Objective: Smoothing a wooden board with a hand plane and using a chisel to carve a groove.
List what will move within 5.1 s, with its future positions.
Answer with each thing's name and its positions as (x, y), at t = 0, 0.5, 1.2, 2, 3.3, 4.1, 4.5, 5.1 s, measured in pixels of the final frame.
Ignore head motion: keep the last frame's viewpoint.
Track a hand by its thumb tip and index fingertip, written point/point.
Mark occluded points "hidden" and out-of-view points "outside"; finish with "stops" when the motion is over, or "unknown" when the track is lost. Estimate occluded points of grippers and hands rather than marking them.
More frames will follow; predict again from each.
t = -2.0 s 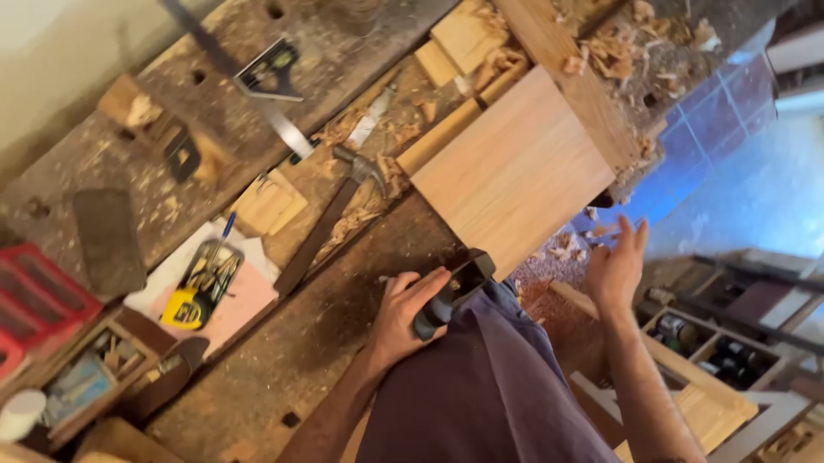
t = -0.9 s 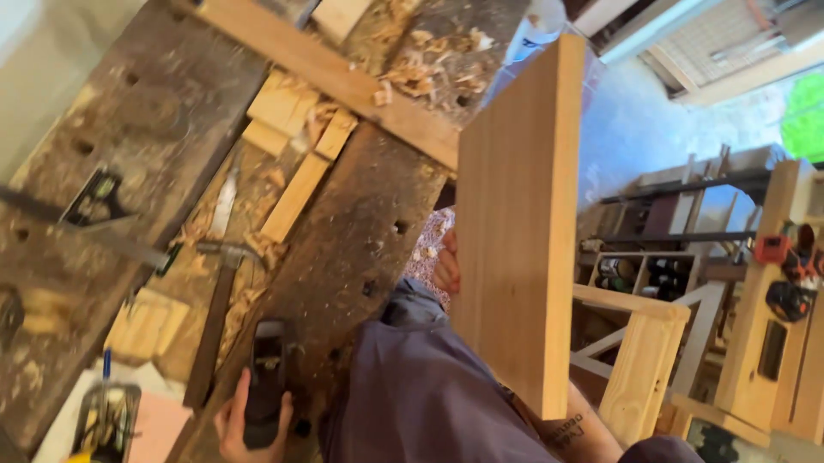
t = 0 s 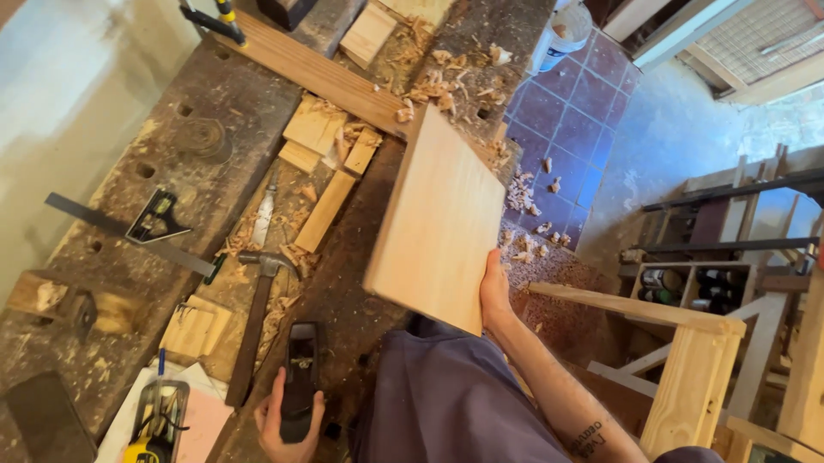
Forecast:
square light wooden board: (438, 221) (406, 222) stops
black hand plane: (300, 381) (301, 377) (359, 327) (452, 131) (354, 294) (374, 292) (299, 408) (328, 384)
left hand: (321, 395)/(280, 371) (319, 390)/(281, 369) (356, 351)/(334, 312) (445, 140)/(436, 99) (362, 279)/(360, 243) (387, 282)/(374, 249) (319, 429)/(281, 414) (345, 393)/(304, 395)
right hand: (498, 251)/(485, 260) (464, 246)/(454, 254) (435, 236)/(450, 222) (452, 63)/(449, 78) (372, 221)/(371, 228) (391, 229)/(386, 228) (378, 298)/(365, 256) (425, 95)/(417, 72)

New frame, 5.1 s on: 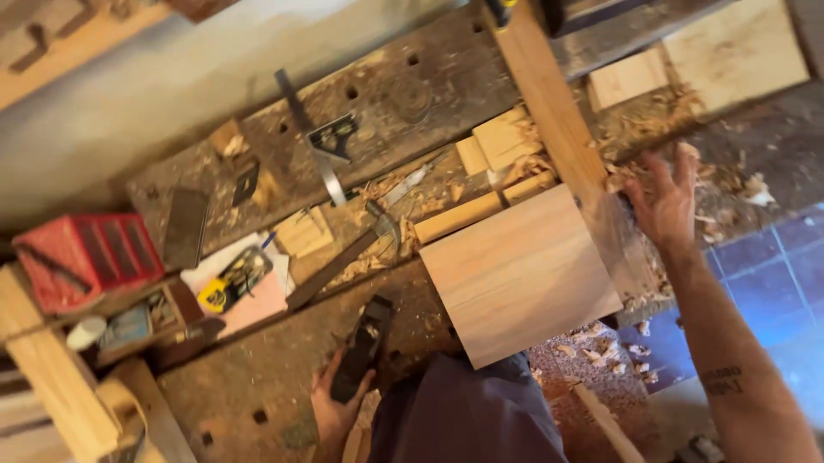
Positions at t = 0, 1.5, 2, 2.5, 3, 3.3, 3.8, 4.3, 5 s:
bunch of wood shavings: hidden hidden hidden hidden hidden (467, 181) (431, 199) (397, 254) (450, 246)
left hand: (369, 373)/(341, 347) outside/(411, 458) (435, 401)/(427, 387) (449, 402)/(439, 385) (473, 433)/(455, 410) (431, 368)/(416, 340) (317, 363)/(308, 338) (336, 287)/(347, 283) (336, 275)/(335, 274)
right hand: (639, 185)/(650, 158) (533, 168)/(536, 162) outside/(804, 189) (576, 175)/(552, 145) (521, 179)/(517, 171) (471, 188)/(467, 179) (434, 199)/(430, 193) (396, 264)/(387, 233) (443, 243)/(446, 232)

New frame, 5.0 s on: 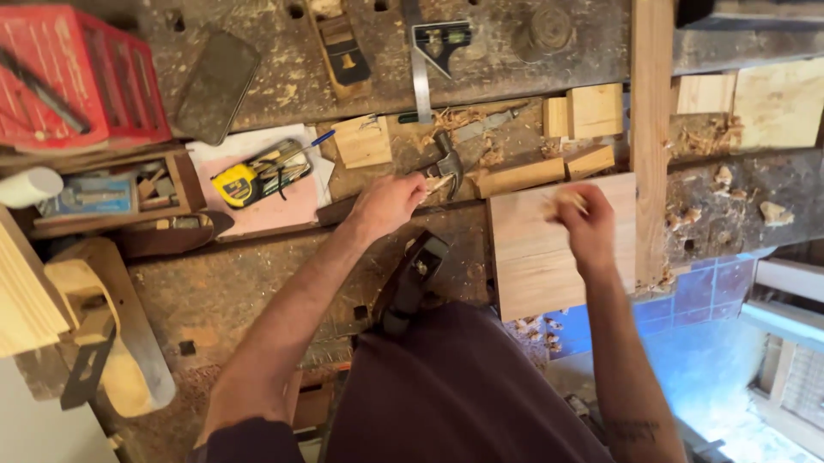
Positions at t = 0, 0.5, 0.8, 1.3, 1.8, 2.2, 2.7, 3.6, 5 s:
bunch of wood shavings: (564, 205) (580, 314) (576, 315) (560, 306) (562, 303) (572, 300) (590, 302) (614, 303) hidden
left hand: (425, 202)/(420, 200) (445, 208)/(445, 203) (442, 204)/(446, 200) (459, 150)/(459, 136) (461, 152)/(459, 135) (461, 147)/(468, 129) (499, 143)/(505, 138) (580, 160)/(591, 162) (665, 260)/(671, 240)
right hand: (558, 200)/(563, 189) (585, 313)/(587, 303) (577, 315)/(582, 305) (559, 304)/(558, 296) (560, 298)/(558, 293) (569, 294)/(567, 289) (587, 300)/(589, 291) (609, 300)/(609, 292) (785, 274)/(809, 265)

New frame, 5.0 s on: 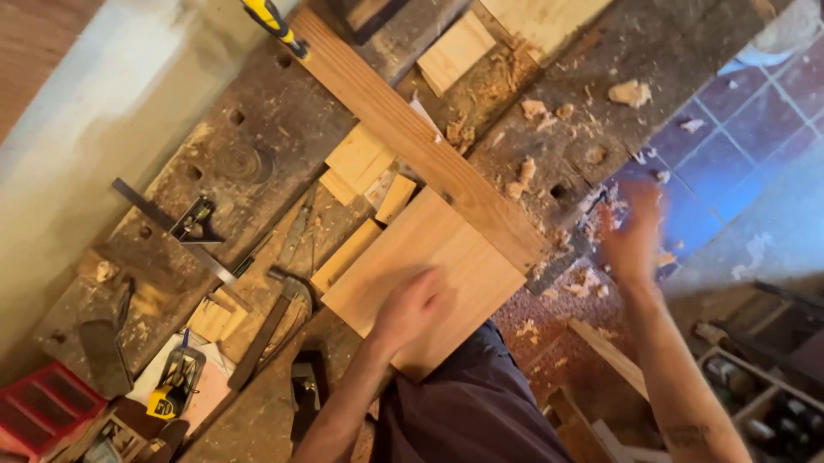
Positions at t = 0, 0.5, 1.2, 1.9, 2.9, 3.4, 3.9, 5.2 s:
left hand: (437, 296)/(440, 267) (414, 359)/(407, 334) (404, 353)/(397, 331) (407, 332)/(407, 322) (390, 333)/(391, 334) (436, 203)/(413, 163) (522, 412)/(536, 374) (313, 460)/(270, 441)
right hand: (604, 207)/(619, 183) (448, 100)/(504, 58) (489, 126)/(504, 128) (477, 136)/(486, 106) (455, 140)/(451, 144) (609, 256)/(653, 245) (544, 307)/(557, 285) (360, 438)/(353, 394)

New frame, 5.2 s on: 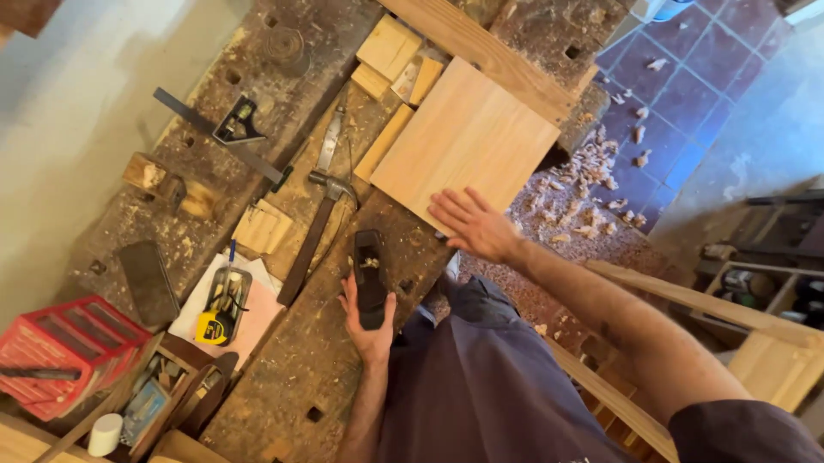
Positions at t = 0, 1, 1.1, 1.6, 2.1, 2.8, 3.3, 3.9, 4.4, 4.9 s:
black hand plane: (369, 278) (368, 278) (364, 276) (406, 252) (407, 243) (456, 189) (509, 88) (462, 205) (464, 217) (548, 95)
left hand: (393, 296)/(350, 275) (373, 303)/(340, 283) (370, 305)/(339, 286) (393, 285)/(364, 250) (400, 231)/(391, 190) (461, 169)/(457, 125) (507, 76)/(505, 34) (474, 162)/(480, 141) (488, 175)/(488, 150) (556, 90)/(555, 46)
right hand: (442, 246)/(428, 207) (425, 202)/(415, 170) (425, 206)/(416, 174) (418, 222)/(412, 207) (410, 173)/(405, 176) (478, 113)/(472, 117) (531, 4)/(523, 9) (506, 128)/(506, 136) (508, 145)/(501, 150) (589, 17)/(579, 15)

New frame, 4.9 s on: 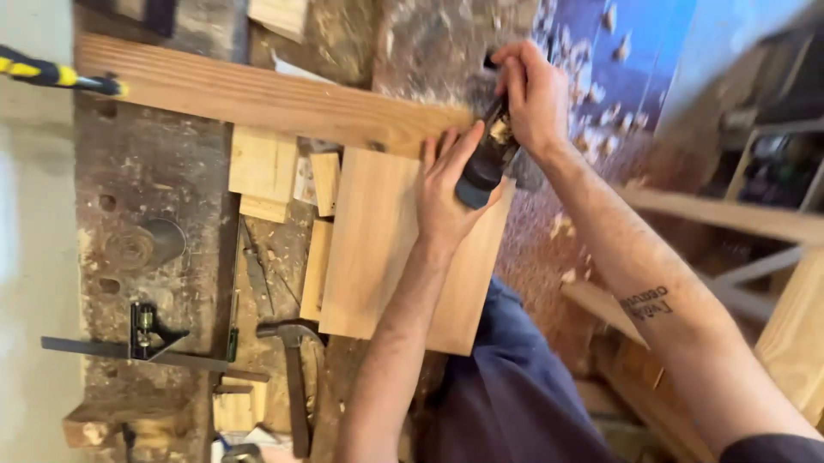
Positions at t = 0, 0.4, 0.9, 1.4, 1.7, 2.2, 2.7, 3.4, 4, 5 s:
square light wooden board: (409, 251) (409, 251) (409, 251) (409, 251) (409, 251) (409, 251) (409, 251) (425, 276) (418, 283) (418, 283)
black hand plane: (491, 148) (420, 393) (413, 201) (397, 325) outside outside outside outside outside outside
left hand: (499, 184)/(475, 135) (438, 402)/(409, 361) (430, 226)/(386, 184) (415, 357)/(376, 317) outside outside outside outside outside outside
right hand: (507, 68)/(492, 69) (427, 316)/(420, 319) (433, 122)/(423, 138) (407, 256)/(400, 254) (354, 400)/(331, 359) (437, 319)/(430, 284) (421, 383)/(412, 328) (486, 324)/(495, 316) (422, 406)/(400, 363) (376, 415)/(367, 404)

